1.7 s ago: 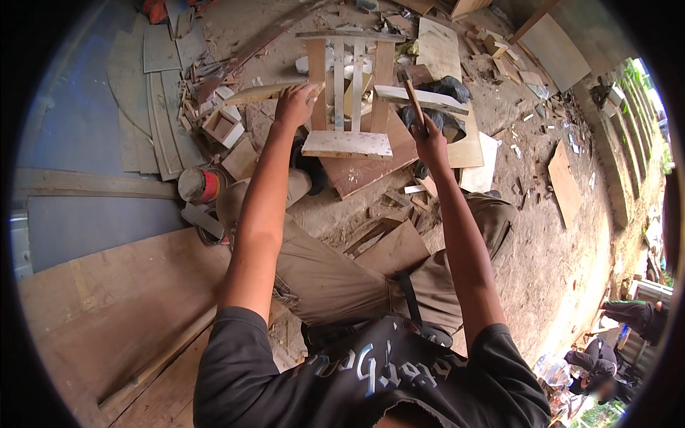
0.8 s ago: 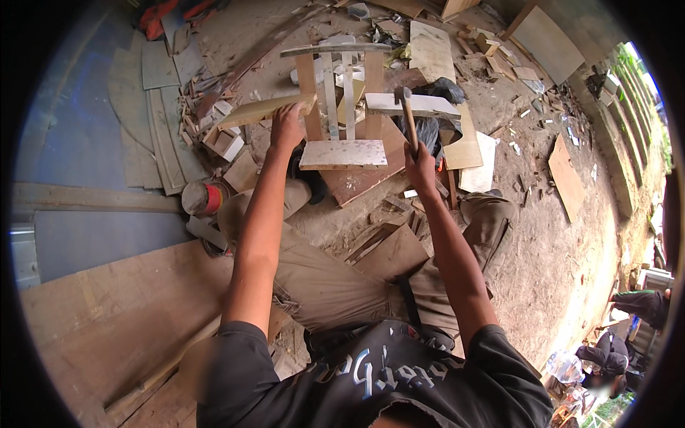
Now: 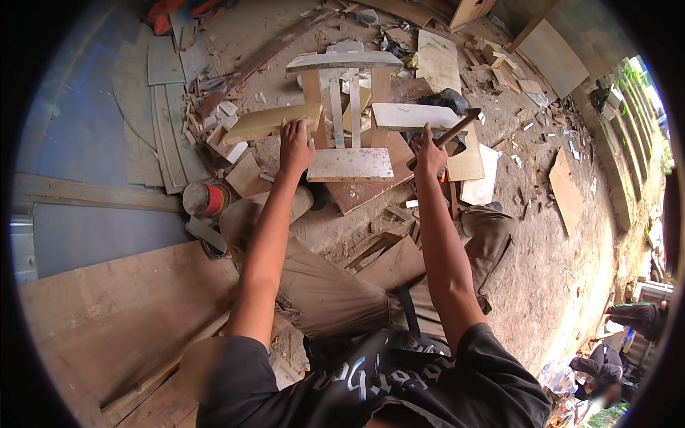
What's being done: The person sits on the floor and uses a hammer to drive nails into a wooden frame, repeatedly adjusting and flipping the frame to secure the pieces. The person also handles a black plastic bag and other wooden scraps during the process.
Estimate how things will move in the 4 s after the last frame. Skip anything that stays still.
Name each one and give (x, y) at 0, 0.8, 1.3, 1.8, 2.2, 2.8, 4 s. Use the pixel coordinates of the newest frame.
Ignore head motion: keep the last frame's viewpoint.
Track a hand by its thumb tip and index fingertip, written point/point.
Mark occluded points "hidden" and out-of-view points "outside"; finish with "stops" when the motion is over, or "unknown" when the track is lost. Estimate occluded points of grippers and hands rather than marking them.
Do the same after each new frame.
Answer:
wooden shelf frame: (347, 112) (346, 118) (347, 141) (354, 144) (367, 139) (382, 138) (370, 147)
claw hammer with wooden handle: (454, 132) (459, 146) (461, 167) (464, 164) (470, 158) (463, 195) (399, 169)
left hand: (309, 139)/(307, 119) (269, 104)/(282, 102) (260, 163)/(247, 168) (279, 173)/(275, 168) (305, 170)/(311, 171) (337, 164)/(326, 145) (350, 152)/(338, 136)
right hand: (425, 125)/(426, 135) (427, 144)/(430, 145) (427, 166)/(430, 167) (431, 159)/(439, 159) (453, 156)/(454, 157) (447, 192)/(441, 200) (395, 190)/(405, 175)

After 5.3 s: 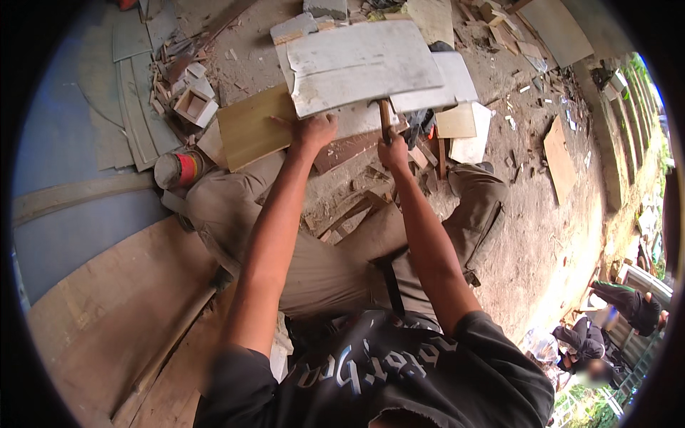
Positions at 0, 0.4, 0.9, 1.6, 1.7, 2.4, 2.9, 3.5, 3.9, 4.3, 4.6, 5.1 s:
wooden shelf frame: (351, 96) (350, 93) (369, 92) (432, 81) (437, 77) (420, 72) (378, 85) (373, 83) (372, 80) (375, 81) (359, 80) (376, 82)
claw hammer with wooden handle: (385, 118) (409, 133) (414, 169) (403, 177) stops
small piece of sandpaper: hidden hidden hidden hidden hidden (450, 140) (443, 96) (428, 82) (448, 61) (433, 59) (404, 66) (463, 83)
left hand: (331, 117)/(316, 98) (271, 96)/(271, 89) (407, 86)/(400, 43) (366, 86)/(392, 42) (366, 84)/(391, 41) (367, 88)/(391, 42) (375, 87)/(407, 45) (378, 86)/(409, 46) (371, 87)/(405, 45) (381, 87)/(412, 49) (382, 90)/(416, 49) (378, 86)/(410, 47)
right hand: (381, 142)/(390, 129) (404, 150)/(409, 150) (409, 176)/(413, 181) (416, 182)/(420, 182) (419, 184)/(422, 183) (446, 148)/(452, 143) (439, 115)/(426, 99) (425, 100)/(417, 83) (439, 75)/(435, 61) (422, 74)/(415, 58) (422, 83)/(417, 67) (452, 99)/(450, 84)

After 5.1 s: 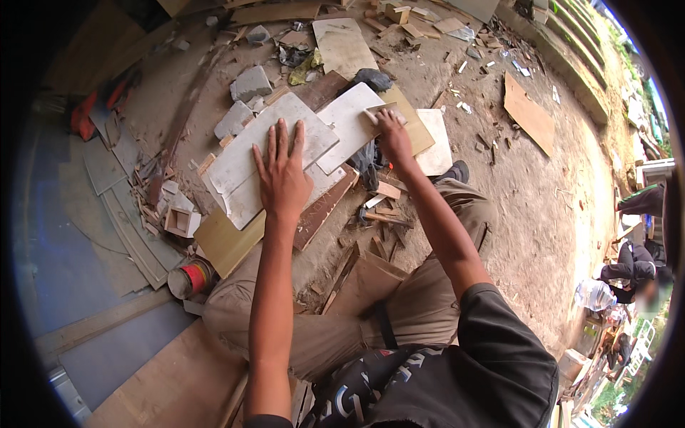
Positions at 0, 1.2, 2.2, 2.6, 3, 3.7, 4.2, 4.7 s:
wooden shelf frame: (294, 164) (294, 169) (284, 167) (276, 172) (305, 194) (291, 192) stops
small piece of sandpaper: (380, 110) (413, 144) hidden hidden hidden hidden hidden hidden
left hand: (292, 170)/(297, 123) (303, 156)/(289, 125) (220, 246)/(224, 244) (198, 243)/(199, 239) (203, 231)/(206, 229) (308, 235)/(303, 237) (301, 232)/(301, 240) (281, 223)/(287, 229)
right hand: (378, 131)/(370, 118) (418, 152)/(419, 146) (361, 130)/(367, 134) (343, 129)/(348, 124) (360, 149)/(366, 151) (332, 205)/(338, 201) (349, 192)/(352, 198) (350, 180)/(349, 193)

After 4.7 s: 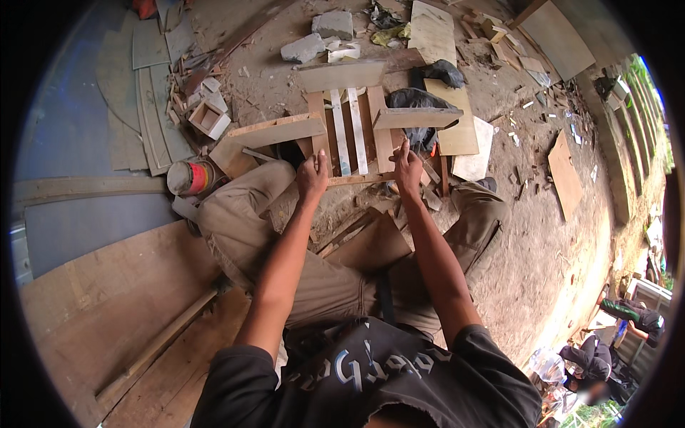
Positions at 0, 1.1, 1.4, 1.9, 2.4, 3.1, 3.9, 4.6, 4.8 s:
wooden shelf frame: (348, 128) (347, 122) (346, 119) (348, 114) (346, 113) (339, 122) (334, 125) (339, 115) (342, 112)
black plastic bag: (415, 112) (415, 112) (415, 112) (415, 112) (415, 112) (415, 112) (432, 111) (473, 149) (452, 176)
left hand: (320, 151)/(321, 160) (322, 110)/(310, 103) (322, 110)/(310, 97) (318, 163)/(318, 162) (311, 162)/(311, 160) (359, 176)/(345, 167) (348, 184)/(339, 169) (366, 168)/(352, 158) (368, 155)/(361, 152)
right hand: (404, 141)/(394, 154) (374, 106)/(382, 93) (373, 111)/(383, 85) (388, 146)/(399, 142) (407, 150)/(405, 153) (405, 185)/(409, 193) (433, 149)/(436, 152) (447, 156)/(450, 158) (418, 192)/(424, 185)

